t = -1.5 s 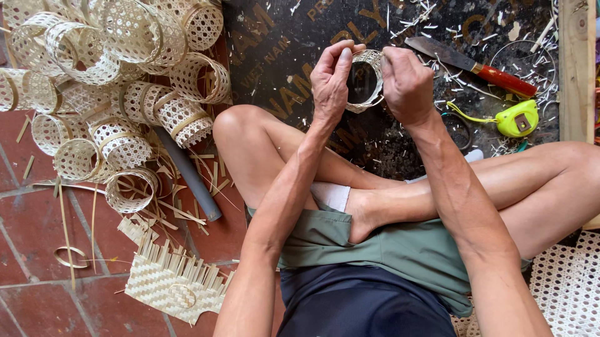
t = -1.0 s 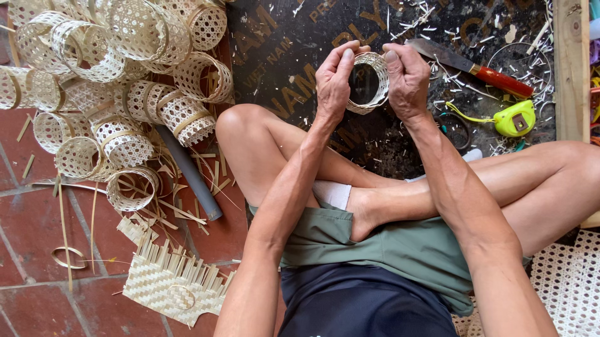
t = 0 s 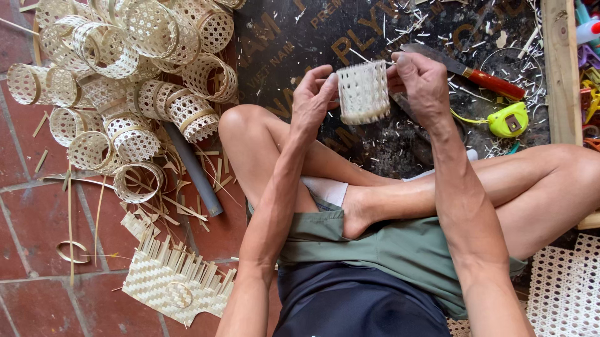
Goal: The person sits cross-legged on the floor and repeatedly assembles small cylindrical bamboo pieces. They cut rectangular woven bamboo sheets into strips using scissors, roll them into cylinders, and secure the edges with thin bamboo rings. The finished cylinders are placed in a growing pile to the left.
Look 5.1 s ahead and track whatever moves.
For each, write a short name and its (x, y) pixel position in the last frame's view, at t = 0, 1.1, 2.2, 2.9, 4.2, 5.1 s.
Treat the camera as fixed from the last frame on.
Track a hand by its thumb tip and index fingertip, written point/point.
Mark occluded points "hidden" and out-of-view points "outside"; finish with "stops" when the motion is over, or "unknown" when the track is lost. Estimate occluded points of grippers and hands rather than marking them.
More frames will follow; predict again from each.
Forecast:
woven bamboo cylinder: (363, 93) (361, 119) (361, 119) (361, 119) (357, 120) (358, 105)
thin bamboo ring: hidden hidden hidden (369, 70) (357, 118) (358, 102)
left hand: (332, 74)/(334, 67) (346, 103)/(341, 87) (330, 87)/(329, 80) (349, 64)/(347, 46) (340, 109)/(334, 93) (349, 82)/(353, 78)
right hand: (402, 60)/(391, 59) outside outside (401, 51)/(405, 28) (372, 102)/(372, 96) (374, 82)/(375, 80)

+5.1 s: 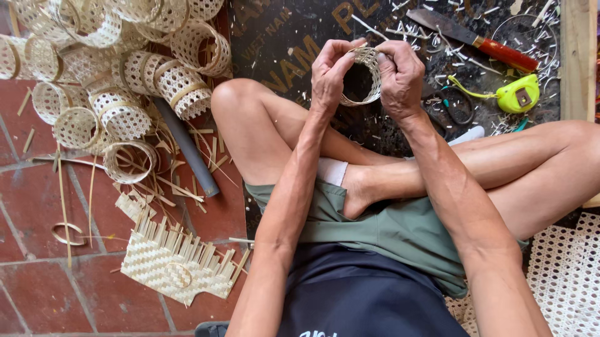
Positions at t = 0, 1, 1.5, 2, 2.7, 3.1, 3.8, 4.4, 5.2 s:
woven bamboo cylinder: (360, 78) (367, 62) (368, 66) (368, 62) (368, 62) (370, 73) (367, 117) (359, 139) (350, 132)
thin bamboo ring: (360, 75) (367, 62) (368, 65) (368, 62) (368, 62) (369, 72) (364, 85) (356, 113) (348, 109)
left hand: (351, 53)/(354, 48) (355, 32)/(370, 32) (357, 26)/(372, 34) (344, 37)/(348, 37) (345, 56)/(348, 43) (352, 70)/(346, 63) (355, 159)/(345, 87) (351, 195)/(335, 95) (347, 178)/(335, 100)
right hand: (377, 52)/(379, 49) (390, 31)/(385, 41) (381, 29)/(379, 38) (406, 34)/(400, 37) (382, 70)/(392, 32) (397, 63)/(400, 44) (389, 152)/(396, 74) (379, 172)/(376, 96) (371, 164)/(372, 81)

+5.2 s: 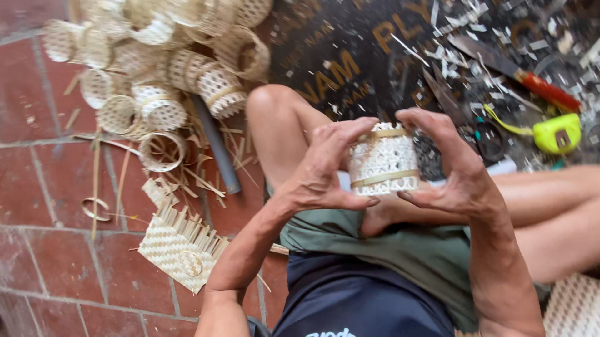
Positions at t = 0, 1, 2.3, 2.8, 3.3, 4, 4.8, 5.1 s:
woven bamboo cylinder: (383, 160) (139, 81) stops
woven bamboo strip: hidden hidden hidden (511, 164) (478, 93) (336, 36) (373, 29) (374, 44)
large dark metal scissors: (459, 116) (459, 116) (459, 116) (459, 116) (459, 116) (459, 116) (466, 114) (472, 111)
left hand: (371, 201)/(370, 124) (135, 87)/(112, 91) (386, 128)/(386, 132) (453, 143)/(464, 128) (409, 127)/(418, 135) (419, 64)/(422, 52) (449, 55)/(448, 55) (445, 69)/(444, 74)
right hand: (398, 192)/(412, 111) (422, 131)/(426, 116) unknown

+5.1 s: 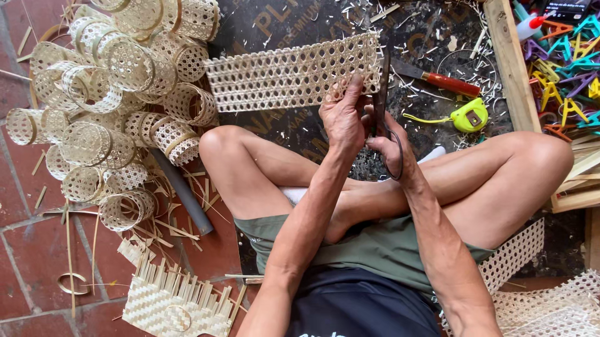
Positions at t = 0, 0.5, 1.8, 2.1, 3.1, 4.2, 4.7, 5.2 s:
woven bamboo strip: (293, 73) (297, 78) (311, 98) (315, 73) (342, 161) (304, 169) (303, 202) (311, 204)
large dark metal scissors: (382, 108) (381, 113) (394, 101) (391, 120) hidden (390, 110) (379, 137) (381, 143)
left hand: (355, 80)/(357, 84) (354, 83)/(354, 86) (348, 103)/(354, 102) (354, 89)/(357, 94) (311, 98)/(308, 79) (302, 109)/(308, 87) (313, 149)/(323, 121) (323, 150)/(330, 135)
right hand: (371, 142)/(365, 110) (372, 144)/(369, 107) (384, 132)/(383, 122) (380, 136)/(401, 116) (354, 101)/(352, 84) (398, 136)/(404, 114) (400, 145)/(395, 110) (401, 149)/(398, 134)

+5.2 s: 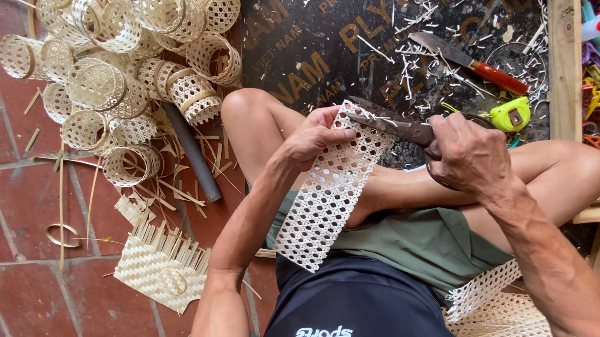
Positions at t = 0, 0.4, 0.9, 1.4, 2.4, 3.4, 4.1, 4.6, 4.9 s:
woven bamboo strip: (333, 187) (336, 191) (339, 194) (322, 108) (367, 154) (319, 107) (337, 85) (344, 69) (353, 75)
large dark metal scissors: (417, 133) (414, 126) (411, 122) (419, 97) (425, 99) stops
left hand: (355, 132)/(364, 117) (362, 137)/(372, 119) (369, 144)/(380, 128) (301, 42)/(307, 29) (351, 145)/(369, 131) (310, 140)/(312, 131) (329, 124)/(330, 116) (351, 114)/(327, 54) (360, 110)/(352, 50)
right hand: (436, 142)/(438, 126) (436, 134)/(434, 105) (430, 134)/(431, 110) (424, 118)/(436, 96) (377, 132)/(374, 127) (335, 132)/(329, 128) (347, 119)/(342, 113) (352, 98)/(349, 96) (357, 88)/(350, 94)

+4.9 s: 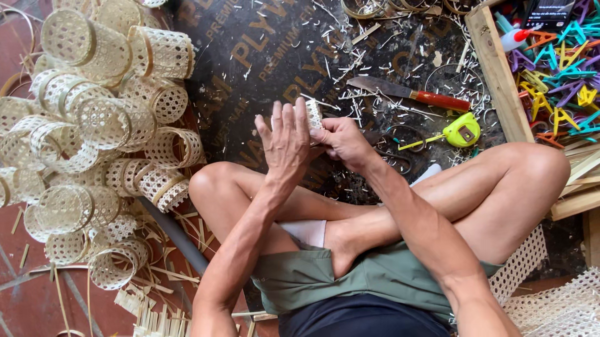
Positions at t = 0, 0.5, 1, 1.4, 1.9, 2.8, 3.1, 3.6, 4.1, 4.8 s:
woven bamboo strip: (305, 120) (308, 121) (296, 125) (301, 131) (308, 127) (323, 135) (324, 140) (329, 143) (331, 150) (312, 179)
thin bamboo ring: hidden hidden (408, 2) outside outside (335, 132) (332, 131) (333, 140) (335, 149) (313, 177)
left hand: (322, 147)/(296, 101) (320, 148)/(293, 96) (308, 146)/(270, 104) (317, 154)/(279, 113) (323, 152)/(287, 109) (341, 155)/(294, 118) (339, 158)/(296, 123) (344, 163)/(306, 129) (344, 171)/(318, 142) (325, 200)/(285, 169)
right hand: (311, 131)/(307, 137) (429, 11)/(422, 10) (413, 11)/(413, 14) outside outside (359, 125)/(353, 113) (348, 128)/(344, 122) (348, 134)/(345, 128) (351, 131)/(350, 128) (323, 154)/(323, 149)

